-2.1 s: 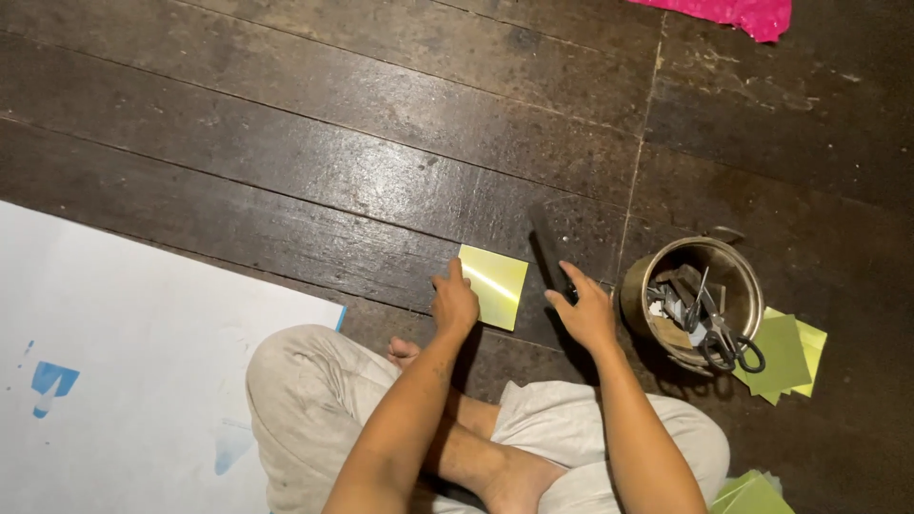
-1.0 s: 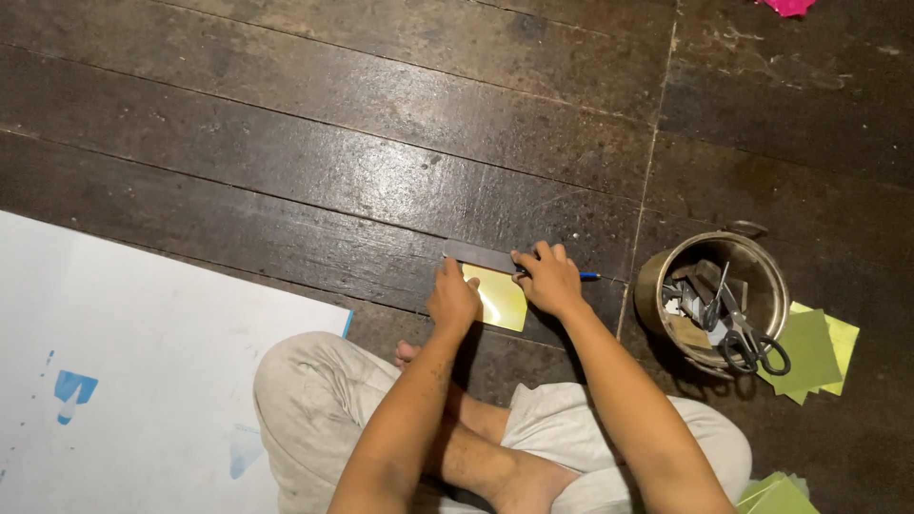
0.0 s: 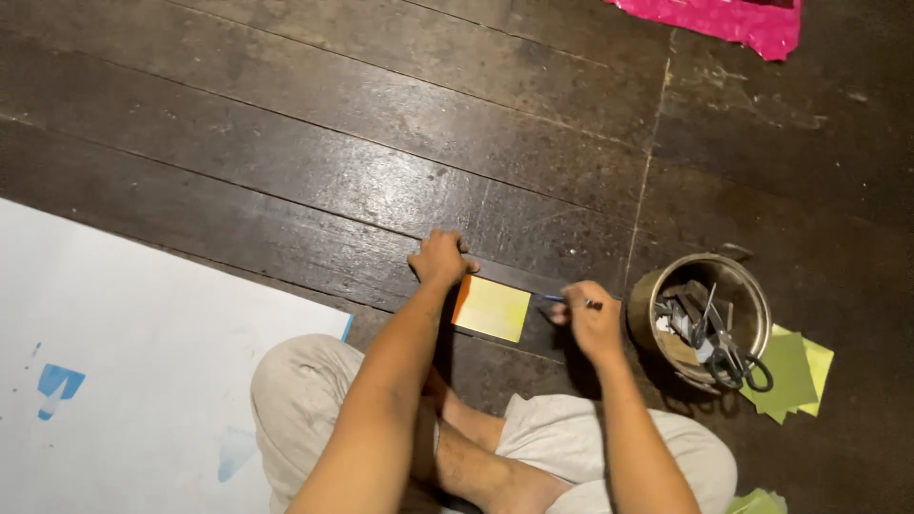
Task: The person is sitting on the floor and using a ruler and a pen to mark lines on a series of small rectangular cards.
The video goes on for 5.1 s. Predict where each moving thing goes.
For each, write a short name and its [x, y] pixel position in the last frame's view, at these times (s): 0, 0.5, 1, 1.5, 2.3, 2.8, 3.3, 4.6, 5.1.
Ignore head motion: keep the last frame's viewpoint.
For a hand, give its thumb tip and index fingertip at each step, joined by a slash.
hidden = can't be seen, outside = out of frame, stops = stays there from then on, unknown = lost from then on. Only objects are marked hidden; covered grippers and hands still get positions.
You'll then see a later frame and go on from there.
gray metal ruler: [503, 276] [501, 282] [505, 278] [506, 273] hidden hidden [492, 361] [497, 335] [506, 321]
blue pen: [571, 301] [496, 295] [535, 305] [599, 319] [534, 307] [585, 351] [771, 462] outside outside
yellow-green square card: [496, 300] [496, 300] [496, 300] [496, 300] [500, 291] [541, 302] [838, 399] [806, 364] [806, 364]
left hand: [474, 266]/[462, 250] [459, 255]/[455, 255] [458, 253]/[459, 249] [470, 278]/[474, 249] [495, 303]/[471, 275] [462, 298]/[451, 267] [298, 317]/[292, 291] [498, 349]/[503, 326] [499, 341]/[513, 308]
right hand: [568, 288]/[560, 296] [483, 296]/[491, 296] [528, 302]/[534, 303] [599, 303]/[608, 294] [520, 320]/[530, 300] [562, 332]/[568, 331] [817, 439]/[815, 447] outside outside

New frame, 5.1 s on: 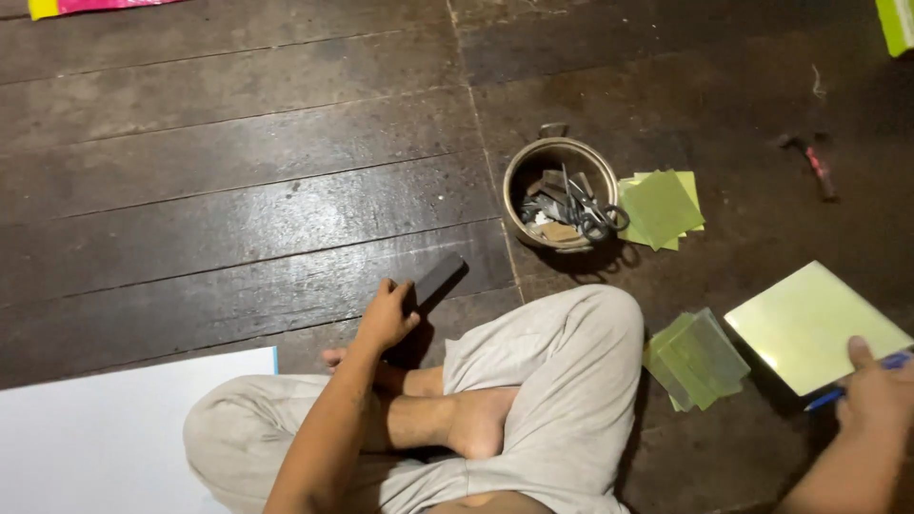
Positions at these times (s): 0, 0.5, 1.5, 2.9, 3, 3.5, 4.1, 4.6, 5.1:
gray metal ruler: [420, 298] [323, 243] [402, 268] [410, 325] [410, 325] [410, 325] [419, 317] [418, 304] [334, 233]
blue pen: [865, 378] [475, 246] [462, 269] [436, 275] [437, 278] [677, 252] [742, 339] [785, 398] [763, 373]
yellow-green square card: [817, 327] [436, 274] [403, 281] [407, 285] [402, 284] [655, 173] [652, 193] stops
glossy pink-yellow card: [706, 357] [706, 357] [706, 357] [706, 357] [706, 357] [695, 354] [682, 349] [726, 369] [510, 269]
left hand: [411, 318]/[410, 283] [334, 261]/[307, 242] [390, 284]/[381, 259] [386, 283]/[371, 258] [390, 281]/[373, 259] [359, 266]/[344, 253] [406, 344]/[408, 303] [404, 324]/[408, 299] [342, 262]/[324, 230]
right hand: [859, 350]/[872, 348] [451, 256]/[469, 239] [418, 272]/[416, 250] [429, 298]/[437, 263] [424, 292]/[433, 264] [654, 229]/[685, 217] [680, 316]/[747, 335] [772, 366]/[787, 372] [534, 234]/[550, 219]

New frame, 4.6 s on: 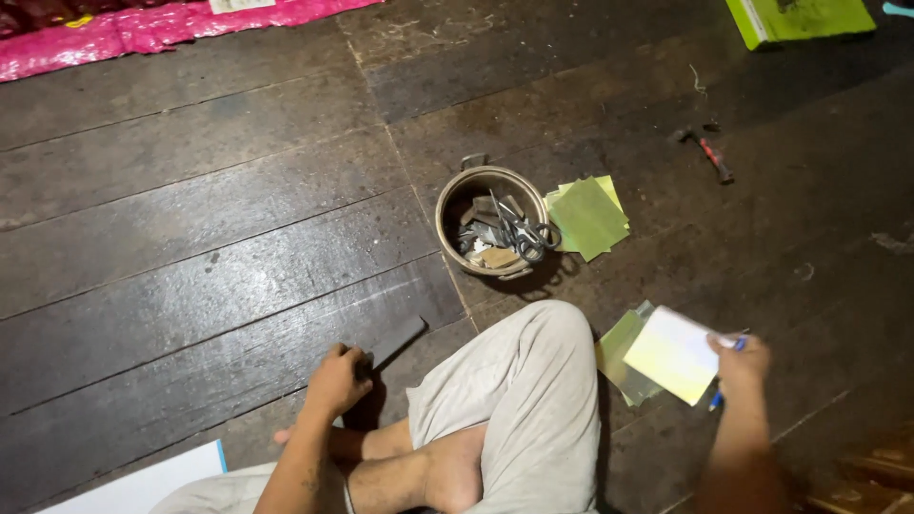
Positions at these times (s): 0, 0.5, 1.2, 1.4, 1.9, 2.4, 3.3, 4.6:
gray metal ruler: [374, 360] [268, 313] [262, 339] [261, 331] [258, 342] [246, 343] stops
blue pen: [730, 367] [708, 350] [676, 325] [666, 318] [652, 325] [648, 321] [657, 326] [666, 358]
glossy pink-yellow card: [676, 353] [460, 315] [333, 307] stops
stack of glossy cards: [634, 357] [634, 357] [634, 357] [634, 357] [620, 331] [624, 331] [634, 336] [636, 351]
left hand: [363, 386]/[362, 358] [281, 346]/[253, 314] [273, 351]/[246, 334] [272, 347]/[246, 332] [290, 346]/[257, 328] [623, 368]/[578, 350] [610, 341]/[572, 327] [614, 344]/[590, 338]
right hand: [713, 340]/[726, 343] [476, 272]/[488, 254] [520, 274]/[543, 255] [626, 336]/[665, 302] [622, 355]/[658, 319] [621, 328]/[646, 314] [628, 334]/[652, 327] [626, 347]/[639, 342]

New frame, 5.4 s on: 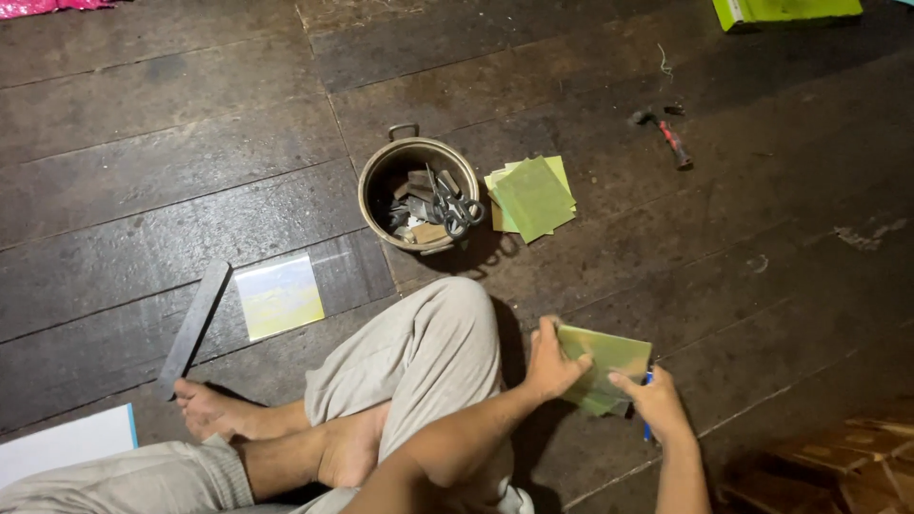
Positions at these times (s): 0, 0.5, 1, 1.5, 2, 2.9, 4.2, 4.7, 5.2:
gray metal ruler: [194, 328] [194, 328] [194, 328] [194, 328] [194, 328] [174, 320] [257, 289] [260, 287] [264, 286]
blue pen: [648, 403] [614, 388] [593, 402] [571, 378] [353, 256] [274, 234] [310, 279] [307, 279] [304, 272]
stack of glossy cards: [600, 368] [590, 350] [588, 343] [509, 355] [275, 224] [127, 173] stops
left hand: [584, 357]/[561, 323] [573, 358]/[568, 305] [574, 361]/[562, 313] [503, 323]/[497, 296] [202, 295]/[183, 269] [150, 317]/[137, 289] [206, 314]/[199, 292] [204, 312]/[203, 291] [194, 282]/[197, 277]
right hand: [616, 380]/[618, 371] [576, 379]/[597, 370] [569, 378]/[581, 372] [549, 372]/[548, 347] [323, 230]/[330, 213] [251, 263]/[275, 221] [287, 287]/[284, 268] [280, 281]/[281, 263] [277, 282]/[284, 261]

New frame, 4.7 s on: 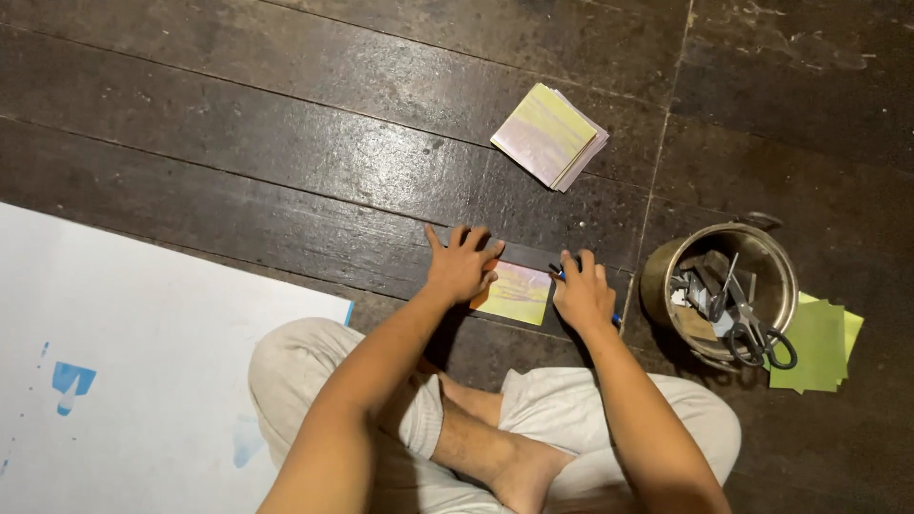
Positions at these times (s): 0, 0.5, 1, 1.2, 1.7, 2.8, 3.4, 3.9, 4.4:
gray metal ruler: [517, 254] [516, 253] [513, 244] [518, 257] [508, 262] [508, 267] [507, 263] [502, 245] [614, 242]
blue pen: [583, 293] [582, 283] [565, 267] [587, 274] [531, 285] [540, 300] [591, 308] [545, 257] [649, 284]
glossy pink-yellow card: [516, 283] [516, 283] [516, 283] [516, 283] [516, 283] [516, 283] [516, 283] [516, 283] [512, 264]
left hand: [494, 274]/[497, 250] [489, 233]/[492, 229] [489, 241]/[473, 210] [489, 246]/[472, 203] [488, 252]/[465, 193] [486, 253]/[467, 195] [485, 252]/[465, 193] [490, 243]/[473, 206] [508, 303]/[510, 254]
right hand: [560, 280]/[565, 260] [556, 278]/[565, 257] [553, 269]/[564, 247] [582, 259]/[576, 255] [517, 284]/[525, 283] [526, 293]/[531, 293] [573, 299]/[578, 302] [534, 271]/[542, 246] [612, 282]/[628, 276]

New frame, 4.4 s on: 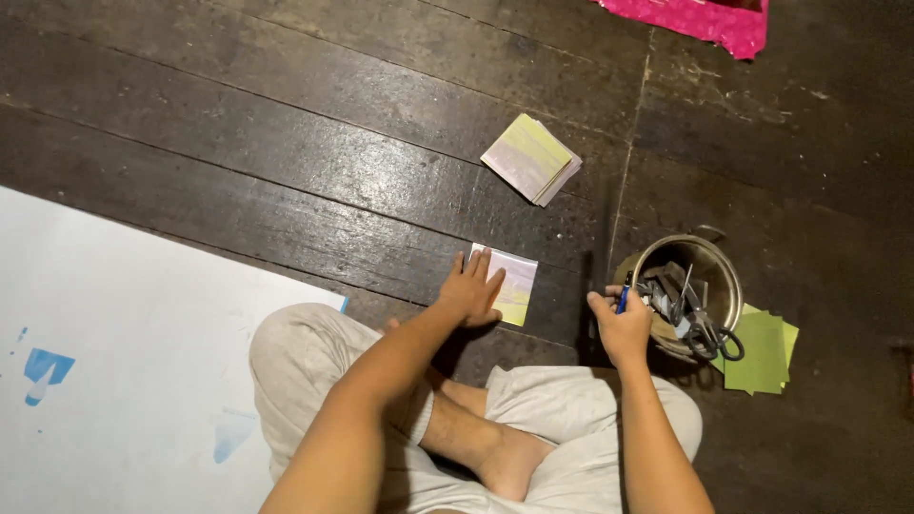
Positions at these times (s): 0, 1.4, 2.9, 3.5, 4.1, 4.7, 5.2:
gray metal ruler: [591, 264] [578, 262] [511, 281] [512, 279] [510, 280] [509, 278] [499, 272]
blue pen: [623, 298] [609, 299] [568, 301] [543, 291] [523, 300] [497, 291] [554, 300]
left hand: [497, 316]/[499, 272] [485, 280]/[471, 271] [486, 282]/[482, 272] [480, 268]/[471, 253] [478, 269]/[465, 255] [473, 267]/[463, 251] [473, 262]/[462, 247]
right hand: [591, 296]/[604, 292] [581, 299]/[596, 297] [543, 300]/[544, 286] [534, 285]/[530, 288] [509, 295]/[516, 299] [486, 288]/[491, 290] [539, 298]/[544, 300]

